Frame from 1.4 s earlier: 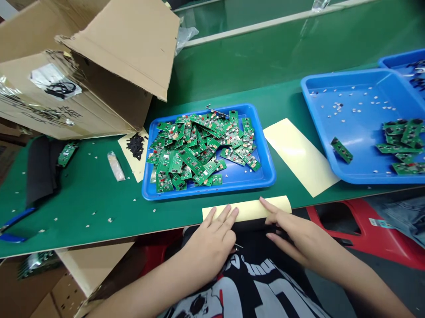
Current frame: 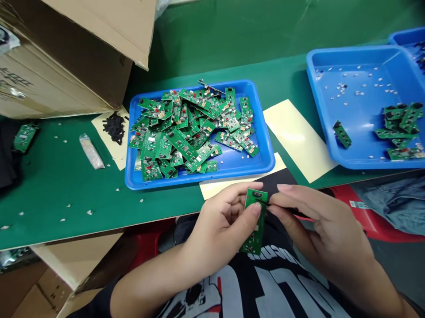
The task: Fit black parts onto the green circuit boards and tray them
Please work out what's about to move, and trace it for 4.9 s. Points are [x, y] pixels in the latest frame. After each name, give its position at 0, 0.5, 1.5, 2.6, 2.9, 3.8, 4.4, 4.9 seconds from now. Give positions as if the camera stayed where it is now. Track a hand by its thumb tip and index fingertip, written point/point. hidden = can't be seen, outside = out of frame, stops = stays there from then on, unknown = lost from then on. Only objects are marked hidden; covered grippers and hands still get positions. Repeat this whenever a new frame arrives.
green circuit board: [254, 222] [253, 220] [243, 224] [215, 171] [215, 174] [240, 193] [241, 180] [246, 169]
thin black foam strip: [282, 208] [267, 200] hidden [257, 184] [242, 196] [240, 208] [284, 190] [266, 183]
left hand: [262, 206]/[264, 190] [254, 202]/[265, 194] [249, 200]/[276, 177] [242, 201]/[238, 191] [241, 210]/[238, 196] [259, 271]/[243, 203] [244, 200]/[276, 155] [253, 196]/[260, 137]
right hand: [274, 204]/[260, 199] [268, 215]/[258, 201] [265, 209]/[263, 216] [264, 189]/[256, 192] [252, 196]/[242, 197] [252, 209]/[244, 217] [261, 172]/[261, 184] [266, 186]/[269, 196]

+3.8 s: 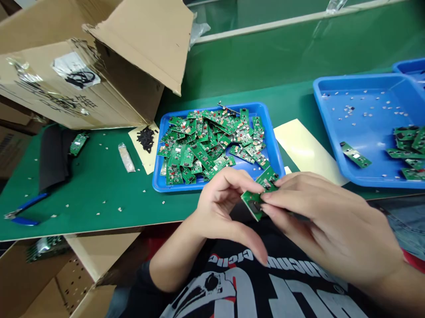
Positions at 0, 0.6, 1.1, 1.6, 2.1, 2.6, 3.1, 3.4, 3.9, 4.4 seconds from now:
green circuit board: [260, 192] [265, 182] [270, 174] [260, 180] hidden hidden hidden [255, 204] hidden [251, 172]
thin black foam strip: [258, 206] [293, 190] [279, 186] [265, 185] [268, 188] [314, 204] [301, 190] [269, 193] [269, 219] [264, 193]
left hand: [275, 245]/[262, 199] [263, 196]/[287, 165] [269, 196]/[276, 152] [257, 183]/[258, 163] [253, 185]/[258, 168] [267, 206]/[268, 176] [258, 219]/[301, 189] [244, 197]/[278, 186] [255, 201]/[295, 189] [275, 216]/[265, 191]
right hand: [268, 206]/[261, 214] [276, 176]/[276, 186] [279, 189]/[282, 195] [275, 197]/[277, 211] [275, 197]/[282, 208] [288, 183]/[279, 201] [282, 198]/[271, 199] [314, 224]/[280, 210] [285, 214]/[261, 214] [272, 192]/[265, 203]

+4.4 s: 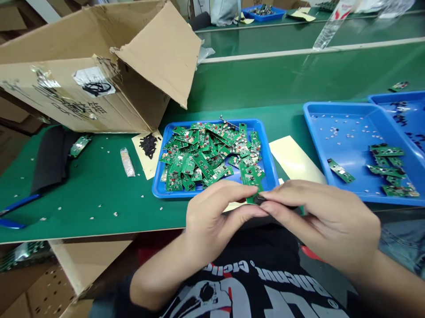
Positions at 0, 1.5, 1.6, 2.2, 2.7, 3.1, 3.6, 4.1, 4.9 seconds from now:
green circuit board: [251, 180] hidden hidden [345, 178] [348, 172] stops
green circuit board: hidden hidden hidden hidden hidden [210, 110] [243, 164] [257, 200] [268, 204]
thin black foam strip: [261, 200] hidden hidden [403, 194] [358, 188] [309, 168] [285, 174] [281, 185] [271, 181]
left hand: [270, 221]/[262, 198] [262, 200]/[281, 184] [264, 200]/[281, 186] [340, 171]/[341, 168] [222, 133]/[229, 136] [204, 118]/[210, 112] [233, 169]/[243, 150] [258, 188]/[259, 174] [269, 187]/[270, 177]
right hand: [268, 199]/[262, 209] [276, 187]/[274, 201] [283, 182]/[279, 191] [387, 195]/[402, 196] [347, 189]/[356, 184] [306, 175]/[309, 166] [285, 182]/[281, 170] [282, 188]/[278, 184] [280, 192]/[275, 198]

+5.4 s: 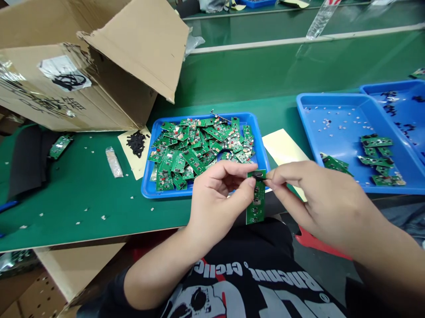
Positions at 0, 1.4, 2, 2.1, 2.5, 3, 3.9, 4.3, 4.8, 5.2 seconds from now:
green circuit board: [256, 197] [232, 160] [234, 166] [233, 166] [239, 172] [242, 158] [249, 155] [258, 166] [271, 168] [268, 169]
thin black foam strip: [263, 178] [278, 181] [278, 182] [281, 183] [285, 191] [263, 191] [305, 185] [319, 191] [277, 168] [310, 182]
left hand: [257, 181]/[260, 174] [267, 203]/[264, 173] [253, 184]/[259, 175] [253, 187]/[258, 177] [265, 208]/[261, 199] [261, 193]/[253, 181] [271, 204]/[264, 187] [267, 200]/[274, 179] [281, 203]/[281, 155] [287, 205]/[276, 158]
right hand: [277, 183]/[272, 191] [265, 176]/[256, 178] [268, 180]/[261, 189] [271, 180]/[265, 191] [267, 187]/[263, 184] [270, 195]/[276, 213] [294, 180]/[290, 200] [286, 177]/[274, 191] [273, 181]/[282, 168] [284, 174]/[281, 186]

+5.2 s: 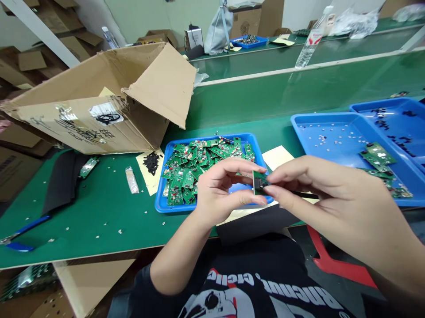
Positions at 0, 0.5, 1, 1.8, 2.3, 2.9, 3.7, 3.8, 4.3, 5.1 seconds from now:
green circuit board: [260, 183] [260, 190] [249, 198] [236, 179] [244, 185] [261, 185] [267, 181] [264, 181] [280, 167] [337, 178]
thin black foam strip: [292, 193] [289, 179] [264, 190] [259, 195] [263, 205] [270, 207] [278, 199] [278, 200] [366, 214] [363, 216]
left hand: [275, 211]/[264, 175] [263, 191]/[286, 179] [252, 195]/[274, 179] [263, 206]/[264, 193] [271, 223]/[259, 207] [278, 228]/[257, 196] [259, 207]/[266, 187] [257, 205]/[265, 186] [272, 173]/[277, 160] [288, 178]/[289, 178]
right hand: [273, 187]/[271, 196] [279, 178]/[270, 180] [280, 192]/[260, 186] [266, 195]/[257, 197] [274, 199]/[266, 206] [274, 207]/[267, 217] [268, 196]/[270, 214] [267, 193]/[265, 209] [351, 190]/[366, 186] [345, 190]/[364, 195]

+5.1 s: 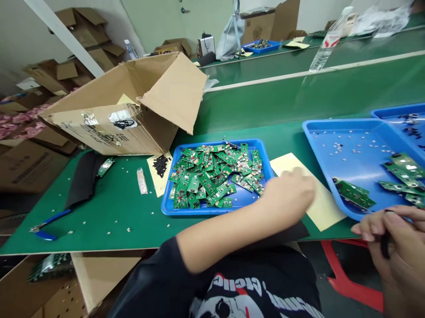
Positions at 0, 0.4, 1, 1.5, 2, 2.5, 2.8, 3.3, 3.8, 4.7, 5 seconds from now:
green circuit board: hidden hidden [237, 181] [262, 226] [262, 224] [267, 223] [269, 221] [269, 218] [260, 225] [247, 234] [252, 197]
thin black foam strip: [386, 238] [304, 206] [287, 203] [272, 197] [276, 208] [271, 201] [272, 201] [271, 199] [274, 201] [272, 228] [275, 205]
left hand: [298, 188]/[300, 188] [227, 188]/[225, 188] [245, 172]/[235, 171] [278, 211]/[275, 201] [264, 209]/[268, 196] [268, 210]/[270, 197] [270, 208]/[270, 195] [267, 204]/[269, 197] [265, 206]/[269, 200] [275, 195]/[283, 191] [231, 175]/[238, 173]
right hand: [364, 207]/[387, 215] [308, 210]/[304, 207] [287, 210]/[284, 203] [275, 202]/[270, 193] [285, 211]/[274, 211] [281, 210]/[269, 210] [282, 209]/[269, 209] [276, 205]/[267, 203] [280, 204]/[274, 208] [283, 219]/[261, 226] [282, 205]/[269, 207]

